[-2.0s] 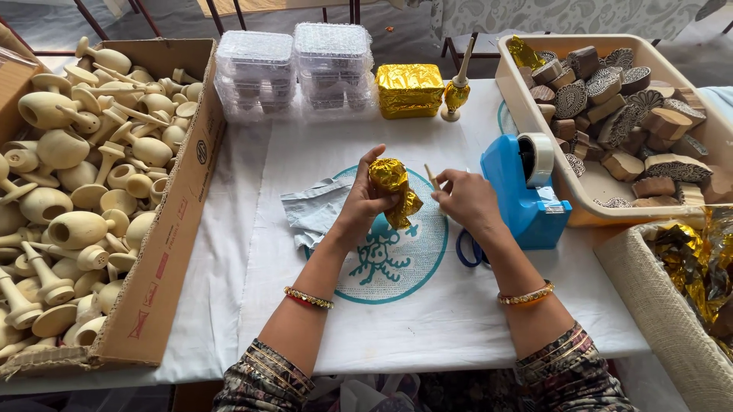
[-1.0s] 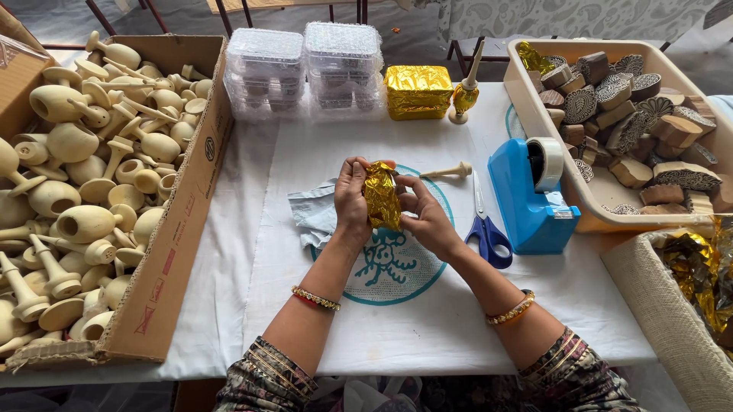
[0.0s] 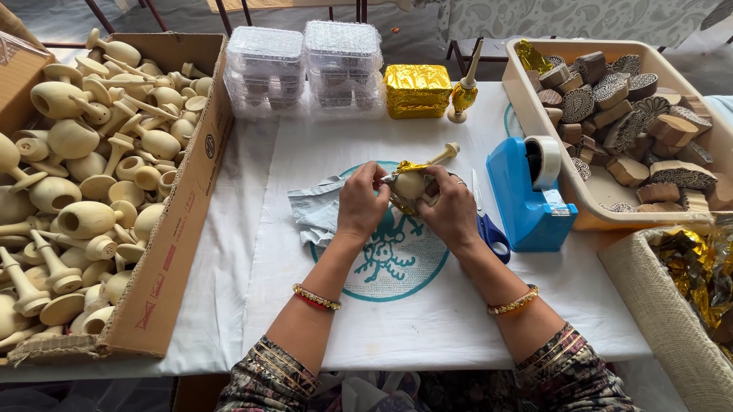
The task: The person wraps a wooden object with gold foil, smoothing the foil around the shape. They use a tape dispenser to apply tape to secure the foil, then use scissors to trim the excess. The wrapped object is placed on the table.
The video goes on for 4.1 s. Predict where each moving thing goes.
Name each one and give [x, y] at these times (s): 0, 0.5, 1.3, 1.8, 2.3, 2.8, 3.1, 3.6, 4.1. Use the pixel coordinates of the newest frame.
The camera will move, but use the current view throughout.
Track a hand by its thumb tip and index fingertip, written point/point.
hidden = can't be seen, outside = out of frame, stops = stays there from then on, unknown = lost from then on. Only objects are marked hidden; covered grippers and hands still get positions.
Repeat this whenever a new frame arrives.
gold foil sheet with silver backing: [405, 183] [389, 167] [397, 194] [397, 197] [390, 185] [396, 195] [398, 195] [396, 195] [410, 200]
goblet-shaped wooden pot: [410, 187] [415, 184] [415, 181] [405, 192] [398, 204] hidden hidden hidden hidden
left hand: [383, 184]/[382, 177] [355, 191]/[366, 161] [371, 190]/[369, 164] [373, 194]/[385, 173] [407, 211]/[377, 209] [406, 198]/[405, 198] [407, 208]/[407, 195] [408, 201]/[403, 192] [420, 197]/[408, 188]
right hand: [418, 200]/[426, 171] [423, 196]/[429, 177] [422, 196]/[432, 180] [419, 206]/[421, 189] [414, 217]/[409, 199] [419, 221]/[412, 196] [417, 223]/[409, 188] [414, 220]/[409, 183] [416, 208]/[414, 187]

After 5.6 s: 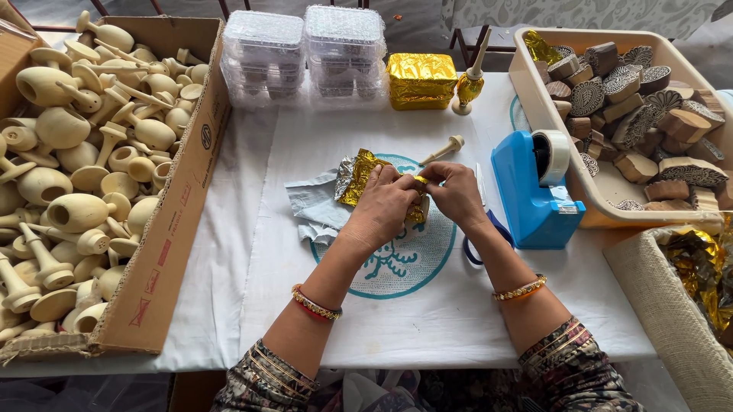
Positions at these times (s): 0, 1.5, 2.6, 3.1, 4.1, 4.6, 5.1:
gold foil sheet with silver backing: [378, 181] [411, 145] [406, 144] [400, 137] [396, 152] stops
goblet-shaped wooden pot: hidden hidden hidden hidden [401, 185] [433, 176] [454, 164]
left hand: [405, 212]/[420, 197] [410, 185]/[407, 173] [399, 178]/[402, 173] [416, 186]/[416, 173] [380, 173]/[398, 174] [373, 170]/[395, 164] [371, 173]/[392, 163]
right hand: [422, 181]/[419, 176] [432, 177]/[434, 169] [423, 184]/[428, 179] [418, 188]/[421, 178] [404, 192]/[410, 166] [422, 185]/[436, 161] [440, 178]/[450, 144]

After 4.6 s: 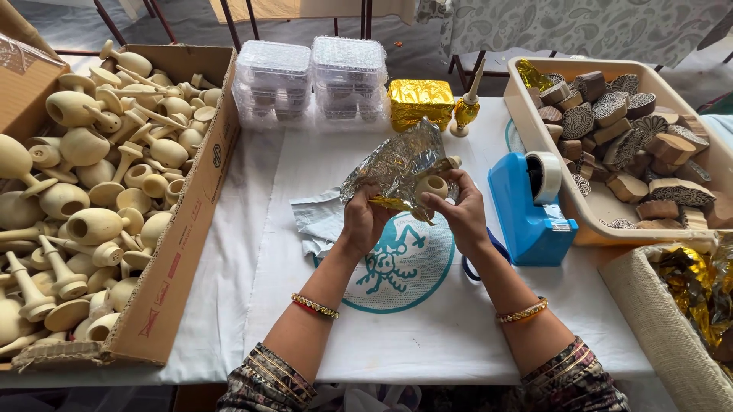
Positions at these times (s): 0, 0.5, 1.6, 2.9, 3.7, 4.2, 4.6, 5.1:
gold foil sheet with silver backing: [395, 168] [394, 171] [398, 185] [391, 188] [369, 165] [368, 170] [381, 183] [379, 187]
goblet-shaped wooden pot: [432, 190] [453, 179] [438, 184] [439, 164] [427, 160] [395, 191] [400, 220] [409, 230]
left hand: [375, 185]/[396, 179] [373, 187]/[394, 178] [388, 214]/[386, 218] [376, 200]/[378, 155] [366, 189]/[370, 181] [364, 175]/[379, 171] [348, 199]/[355, 164] [360, 213]/[376, 204]
right hand: [422, 199]/[435, 176] [439, 192]/[448, 161] [429, 202]/[431, 166] [426, 171]/[438, 158] [403, 170]/[409, 151] [386, 202]/[385, 181] [400, 228]/[386, 211] [412, 240]/[398, 222]

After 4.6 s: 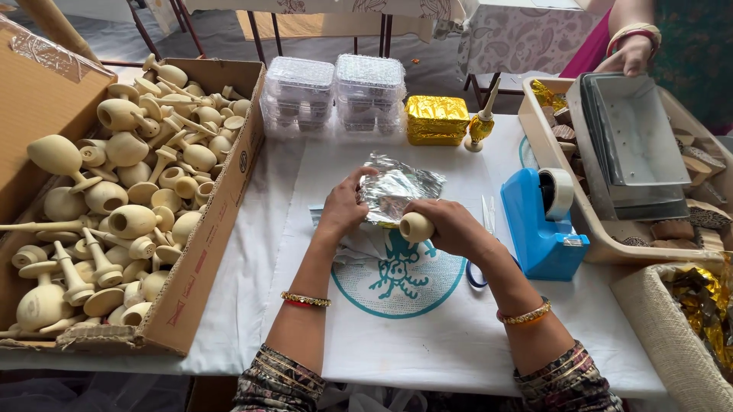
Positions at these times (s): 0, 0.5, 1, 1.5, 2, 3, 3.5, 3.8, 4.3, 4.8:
gold foil sheet with silver backing: [399, 190] [396, 194] [402, 193] [414, 202] [412, 202] [428, 200] [411, 206] [410, 202] [415, 197] [412, 195]
goblet-shaped wooden pot: [417, 227] [425, 238] [437, 232] [435, 212] [436, 206] [433, 207] [443, 200] [451, 193] [434, 213] [429, 214]
left hand: [365, 205]/[373, 170] [377, 219]/[393, 210] [390, 234]/[406, 220] [422, 279]/[437, 244] [413, 241]/[429, 232] [427, 257]/[425, 241] [416, 250]/[422, 242] [410, 237]/[416, 232] [408, 238]/[412, 231] [414, 229]/[409, 220]
right hand: [416, 235]/[403, 217] [428, 247]/[414, 229] [441, 255]/[424, 235] [427, 226]/[431, 203] [424, 228]/[424, 207] [430, 224]/[432, 197] [440, 221]/[447, 188] [437, 210]/[447, 180] [429, 232]/[429, 211] [435, 235]/[429, 212]

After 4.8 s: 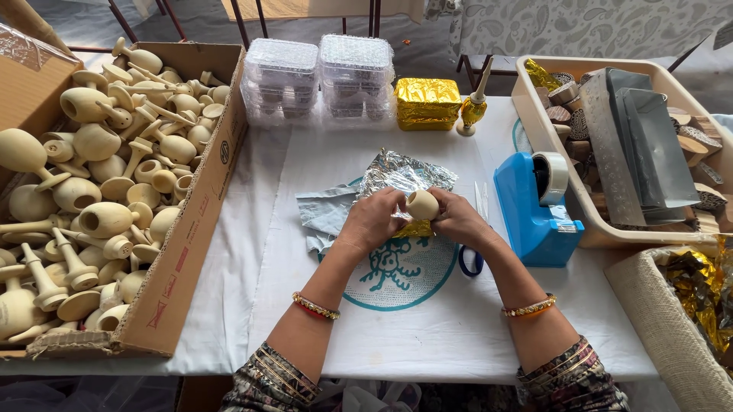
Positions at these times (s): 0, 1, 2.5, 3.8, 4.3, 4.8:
gold foil sheet with silver backing: [404, 187] [392, 175] [394, 178] [383, 187] [385, 184] [377, 182]
goblet-shaped wooden pot: [421, 206] [427, 212] [421, 207] [418, 210] [408, 208] [402, 209]
left hand: [407, 221]/[401, 212] [400, 210]/[401, 203] [403, 215]/[403, 213] [406, 222]/[418, 208] [399, 214]/[407, 214] [400, 214]/[400, 193]
right hand: [428, 228]/[422, 204] [440, 223]/[431, 204] [423, 229]/[417, 193] [437, 219]/[412, 189] [447, 228]/[444, 226] [410, 227]/[405, 196]

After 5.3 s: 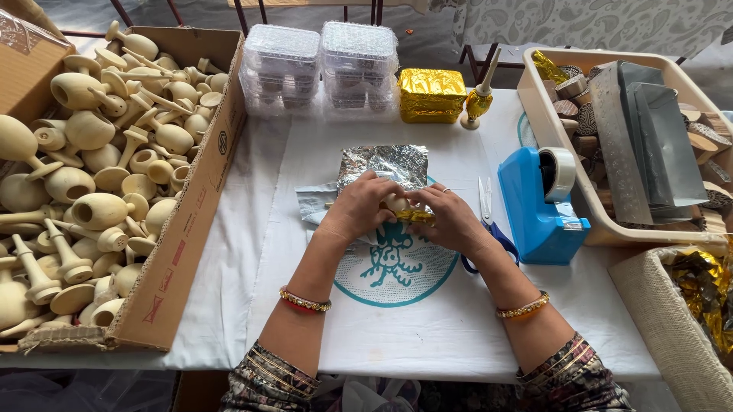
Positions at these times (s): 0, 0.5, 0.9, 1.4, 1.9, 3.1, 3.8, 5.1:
gold foil sheet with silver backing: [386, 180] [389, 193] [383, 194] [383, 196] [384, 196] [378, 194] [388, 200] [393, 203]
left hand: [393, 220]/[402, 195] [397, 209]/[395, 201] [392, 203]/[390, 200] [363, 220]/[372, 198] [362, 210]/[373, 188] [397, 203]/[402, 188] [394, 218]/[397, 193] [395, 208]/[396, 195]
right hand: [409, 232]/[405, 198] [408, 220]/[409, 200] [397, 222]/[398, 204] [398, 223]/[402, 207] [398, 220]/[397, 200] [396, 213]/[395, 192] [411, 186]/[408, 185] [406, 202]/[403, 201]

